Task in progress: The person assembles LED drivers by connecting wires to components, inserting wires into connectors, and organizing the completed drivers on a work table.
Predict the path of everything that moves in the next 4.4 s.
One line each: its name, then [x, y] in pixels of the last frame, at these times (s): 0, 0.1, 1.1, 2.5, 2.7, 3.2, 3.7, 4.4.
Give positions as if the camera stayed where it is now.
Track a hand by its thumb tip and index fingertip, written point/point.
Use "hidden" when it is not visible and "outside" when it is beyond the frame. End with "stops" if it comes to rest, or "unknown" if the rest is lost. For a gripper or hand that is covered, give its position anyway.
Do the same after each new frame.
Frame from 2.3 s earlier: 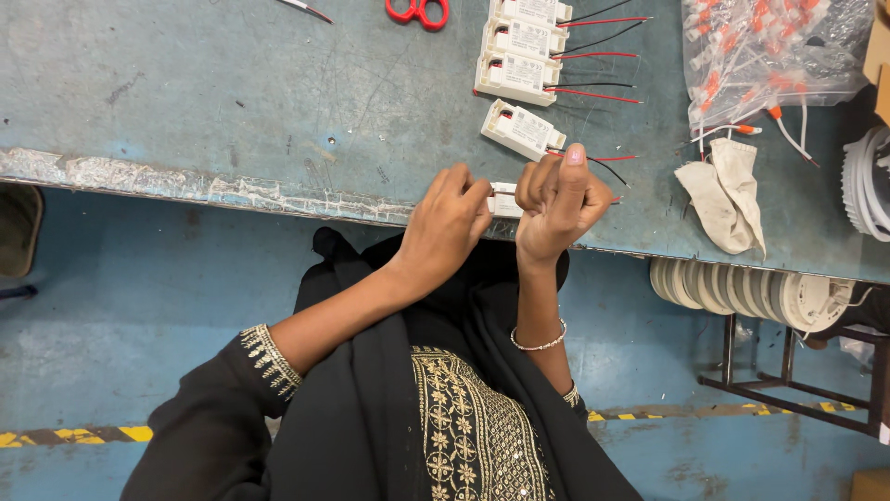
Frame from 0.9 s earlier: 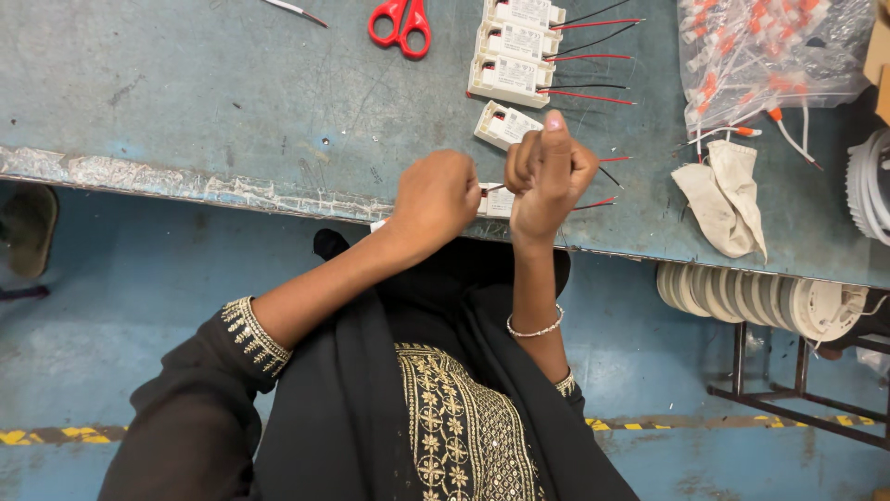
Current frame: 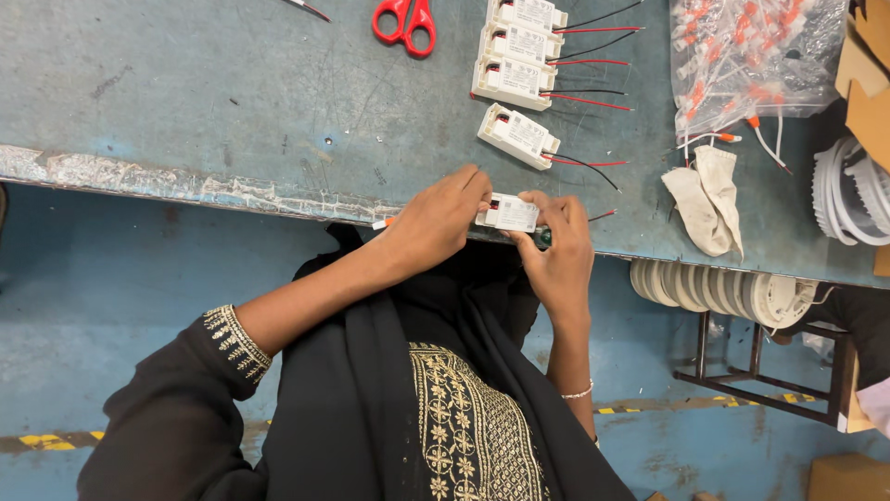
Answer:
green-handled screwdriver: [542, 238] [545, 239] outside [513, 279] [540, 280] [585, 281] [561, 264] [525, 162]
white LED driver: [509, 213] [511, 214] outside hidden hidden hidden hidden hidden
white cable with orange connector: hidden hidden hidden [499, 240] [493, 239] [529, 245] [514, 229] [446, 146]
left hand: [482, 206]/[483, 196] [485, 206]/[484, 194] [370, 158]/[364, 157] [527, 217]/[541, 213] [520, 229]/[528, 223] [530, 245]/[535, 241] [517, 220]/[523, 223] [452, 150]/[451, 150]
right hand: [507, 232]/[525, 198] [508, 235]/[528, 198] outside [478, 277]/[469, 271] [508, 263]/[501, 247] [550, 248]/[547, 244] [540, 228]/[538, 231] [494, 157]/[525, 116]

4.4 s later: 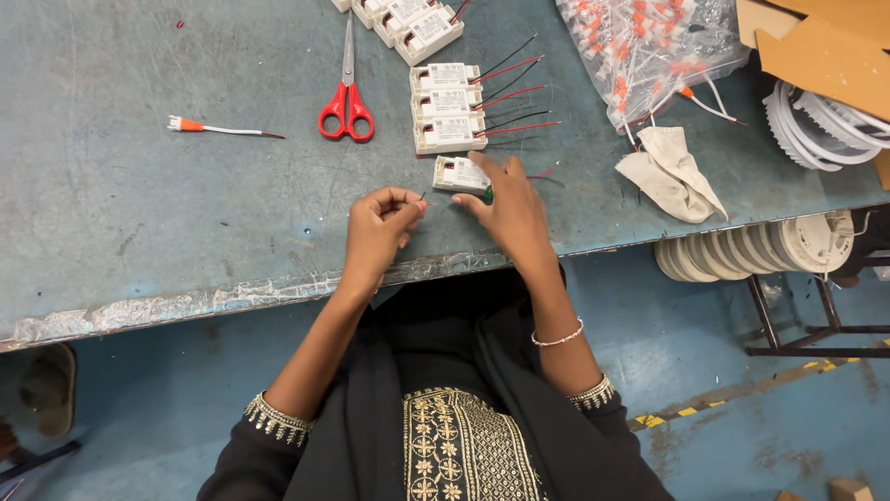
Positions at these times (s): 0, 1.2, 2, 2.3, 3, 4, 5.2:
green-handled screwdriver: [488, 195] [473, 224] [473, 220] [477, 217] [473, 217] hidden [472, 219]
white LED driver: [463, 175] [461, 229] stops
white cable with orange connector: [414, 203] [426, 253] [431, 246] [431, 245] [432, 240] [437, 236] [439, 237]
left hand: [421, 205]/[421, 205] [444, 240]/[438, 233] [449, 239]/[444, 231] [448, 237]/[444, 230] [457, 237]/[453, 233] [447, 231]/[439, 232] [449, 232]/[442, 231]
right hand: [460, 200]/[475, 157] [518, 182]/[513, 231] [506, 165]/[511, 220] [524, 163]/[520, 219] [508, 164]/[513, 216] unknown

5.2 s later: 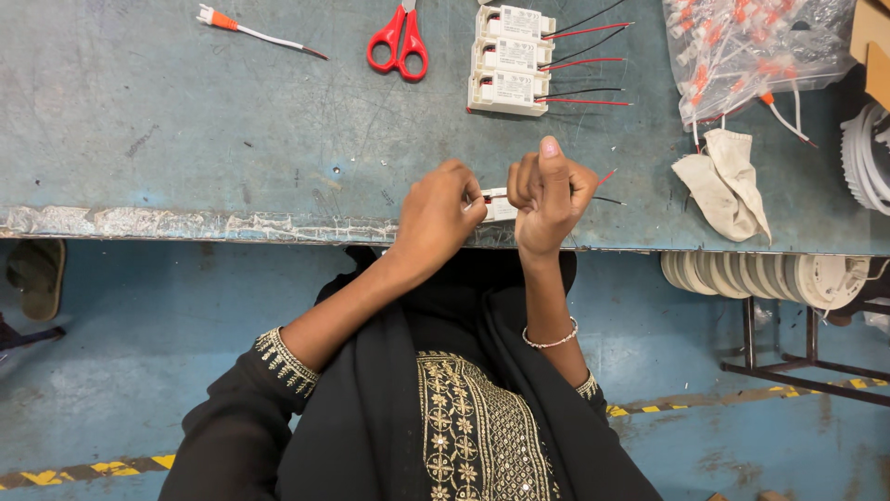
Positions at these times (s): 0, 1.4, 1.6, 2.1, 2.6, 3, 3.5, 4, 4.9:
green-handled screwdriver: [510, 195] [511, 196] [511, 197] [511, 196] [511, 198] [511, 197] [560, 220] [642, 162] hidden
white LED driver: [501, 205] [499, 205] [496, 205] [496, 205] [497, 204] [498, 202] [511, 202] [579, 117] outside
white cable with orange connector: [466, 205] [434, 224] [432, 225] [427, 214] [430, 211] [433, 209] [445, 210] [489, 59] outside
left hand: [478, 201]/[471, 199] [474, 211]/[474, 198] [470, 215]/[474, 199] [464, 211]/[472, 199] [471, 197]/[461, 196] [471, 194]/[462, 194] [475, 200]/[467, 194] [420, 169]/[418, 145] [395, 186]/[402, 177]
right hand: [556, 145]/[545, 200] [552, 148]/[544, 202] [553, 147]/[545, 202] [556, 147]/[546, 202] [557, 158]/[545, 210] [558, 151]/[548, 205] [520, 233]/[530, 178] [582, 155]/[603, 117] outside

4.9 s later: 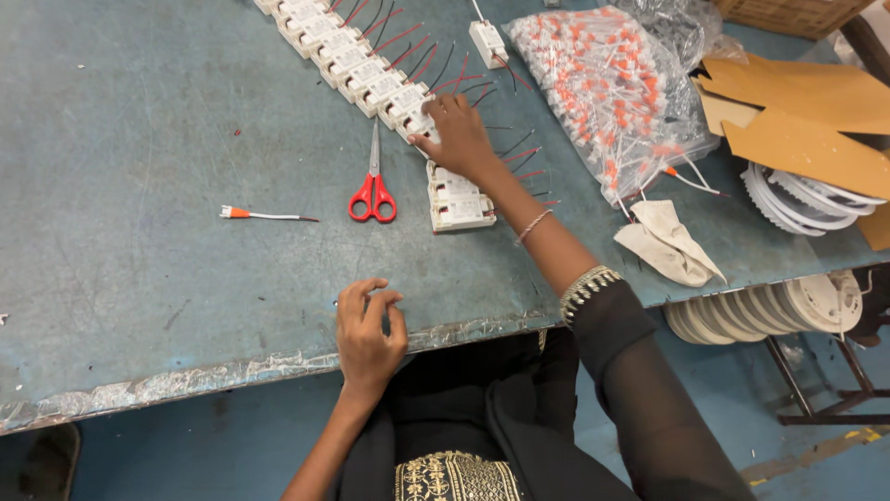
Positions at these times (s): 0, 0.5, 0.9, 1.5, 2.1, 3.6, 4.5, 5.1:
green-handled screwdriver: hidden hidden hidden hidden hidden [698, 191] [761, 217] [587, 329]
white LED driver: [462, 213] [462, 213] [484, 241] [505, 295] [504, 296] [497, 296] stops
white LED driver: [456, 191] [456, 191] [456, 191] [502, 269] [493, 267] stops
white LED driver: [446, 173] [446, 173] [470, 196] [503, 248] [493, 243] stops
white LED driver: [424, 127] [443, 142] [451, 157] [479, 219] stops
white cable with orange connector: hidden hidden hidden hidden hidden [668, 184] [690, 177] [531, 324]
left hand: [389, 306]/[394, 298] [469, 297]/[439, 249] [480, 291]/[452, 240] [482, 313]/[463, 271] [471, 296]/[460, 274] [463, 297]/[459, 277] [457, 285]/[454, 269] [526, 331]/[528, 326]
right hand: [409, 140]/[424, 110] [428, 152]/[441, 121] [421, 162]/[451, 121] [513, 197]/[540, 178] [632, 197]/[649, 195] [673, 189]/[687, 190] [731, 187]/[726, 184] [542, 324]/[542, 313]

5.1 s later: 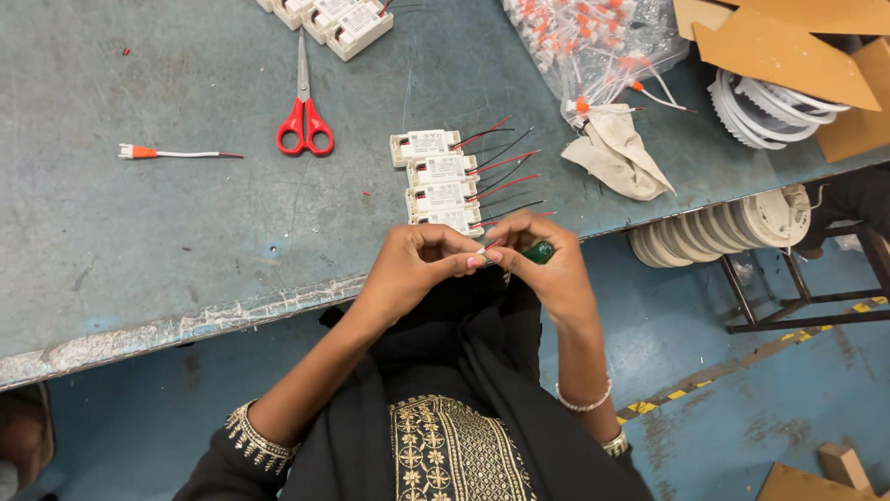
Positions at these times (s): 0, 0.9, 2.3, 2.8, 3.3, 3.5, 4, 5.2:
green-handled screwdriver: [538, 253] [487, 264] [452, 227] stops
white cable with orange connector: [481, 252] [443, 256] [412, 250] [412, 252] [416, 249] [417, 245] [413, 244] [393, 271]
left hand: [477, 259]/[479, 254] [431, 244]/[437, 246] [426, 241]/[419, 238] stops
right hand: [492, 251]/[493, 240] [454, 250]/[459, 257] [528, 182]/[500, 230] [499, 179]/[490, 230] [504, 172]/[499, 223] [502, 172]/[501, 223] [504, 166]/[499, 220] [482, 163]/[488, 216]

